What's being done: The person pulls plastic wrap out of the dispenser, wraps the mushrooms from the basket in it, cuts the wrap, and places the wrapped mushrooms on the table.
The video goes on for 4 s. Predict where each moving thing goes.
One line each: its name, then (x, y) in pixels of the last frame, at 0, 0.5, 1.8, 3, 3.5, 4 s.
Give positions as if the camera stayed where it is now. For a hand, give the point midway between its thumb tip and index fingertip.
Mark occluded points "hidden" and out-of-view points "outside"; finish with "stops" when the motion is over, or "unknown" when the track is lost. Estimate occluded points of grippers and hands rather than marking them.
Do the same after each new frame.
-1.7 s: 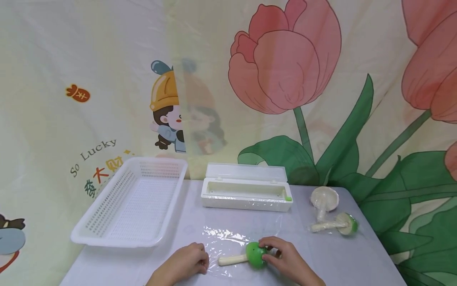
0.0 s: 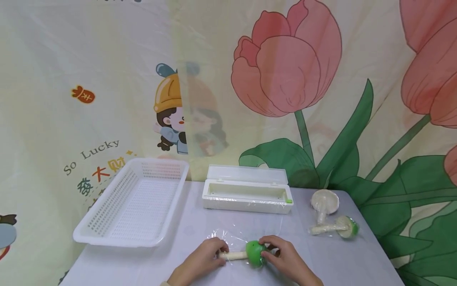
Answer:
green-capped toy mushroom: (249, 254) (251, 251) (250, 248) (249, 241) (247, 239) (247, 232)
clear plastic wrap sheet: (239, 237) (241, 233) (241, 232) (244, 231) (242, 230) (242, 227)
left hand: (225, 260) (231, 256) (230, 259) (231, 254) (228, 250) (227, 244)
right hand: (257, 250) (260, 246) (261, 243) (255, 240) (252, 235) (249, 227)

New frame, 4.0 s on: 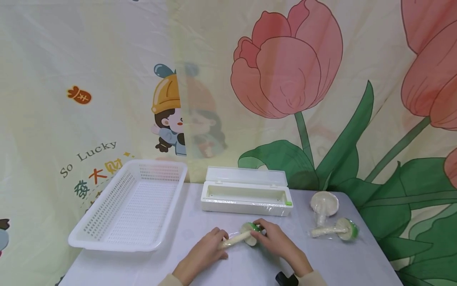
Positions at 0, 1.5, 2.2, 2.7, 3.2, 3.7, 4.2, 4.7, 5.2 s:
green-capped toy mushroom: (246, 235) (243, 223) (244, 223) (246, 225) (249, 220) stops
clear plastic wrap sheet: (241, 230) (237, 222) (237, 221) (242, 220) (220, 223) stops
left hand: (226, 248) (220, 235) (221, 234) (229, 229) (243, 217) (265, 204) (281, 204) (286, 203) (285, 203)
right hand: (249, 230) (246, 220) (251, 219) (271, 214) (288, 204) stops

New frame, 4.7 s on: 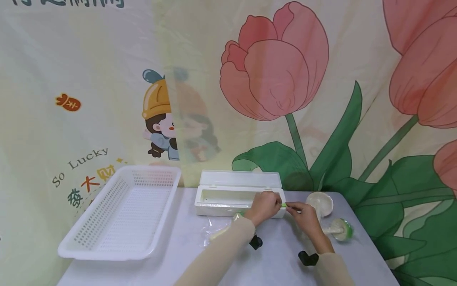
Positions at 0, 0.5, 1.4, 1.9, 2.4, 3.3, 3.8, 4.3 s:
green slide cutter of the dispenser: (283, 205) (283, 205) (279, 206) (271, 204) (248, 204) (213, 204) (199, 202) (198, 202)
left hand: (280, 204) (279, 205) (275, 205) (264, 205) (242, 204) (207, 203) (194, 203) (193, 204)

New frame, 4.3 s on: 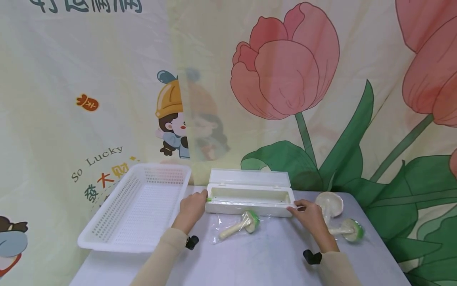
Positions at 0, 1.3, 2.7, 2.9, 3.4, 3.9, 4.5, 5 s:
green-capped toy mushroom: (246, 222) (244, 223) (253, 250) (253, 250) (250, 247) (248, 245) (246, 247) (246, 238)
clear plastic wrap sheet: (240, 223) (236, 222) (240, 239) (241, 238) (237, 237) (235, 238) (234, 240) (234, 234)
left hand: (203, 201) (225, 235) (229, 272) (228, 270) (222, 266) (213, 260) (213, 258) (210, 248)
right hand: (290, 207) (256, 219) (263, 247) (264, 247) (264, 242) (263, 239) (257, 246) (256, 231)

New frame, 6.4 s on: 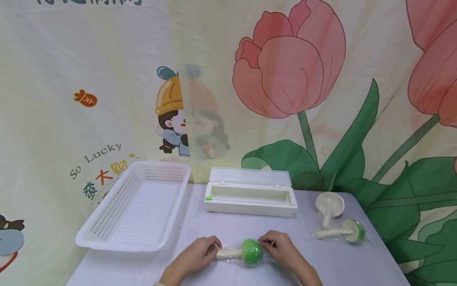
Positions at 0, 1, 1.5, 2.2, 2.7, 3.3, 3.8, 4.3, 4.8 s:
green-capped toy mushroom: (246, 252) (246, 250) (248, 250) (250, 245) (250, 235) (251, 241) (251, 238) stops
clear plastic wrap sheet: (239, 252) (239, 250) (240, 249) (242, 247) (244, 239) (244, 243) (244, 241) stops
left hand: (217, 252) (218, 251) (216, 253) (220, 250) (223, 252) (220, 250) (222, 249) (221, 245) (217, 238)
right hand: (258, 245) (260, 247) (265, 248) (261, 245) (263, 238) stops

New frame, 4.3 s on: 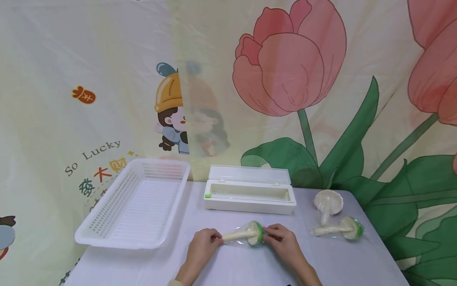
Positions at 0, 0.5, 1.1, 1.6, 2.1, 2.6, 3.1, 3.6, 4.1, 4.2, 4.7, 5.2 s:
green-capped toy mushroom: (251, 234) (251, 234) (252, 237) (253, 241) (253, 241) (253, 241) (251, 239) (254, 236) (257, 234) (259, 233) (277, 229) (293, 225)
clear plastic wrap sheet: (243, 235) (243, 234) (245, 239) (246, 243) (246, 242) (247, 242) (245, 241) (248, 239) (250, 236) (252, 235) (271, 232) (286, 228)
left hand: (220, 242) (217, 236) (220, 241) (225, 249) (225, 247) (236, 243) (234, 247) (230, 245) (227, 243) (230, 243) (248, 241) (266, 239)
right hand: (261, 235) (262, 235) (264, 237) (266, 239) (263, 239) (260, 239) (257, 236) (260, 237) (268, 235) (270, 233) (288, 229) (305, 224)

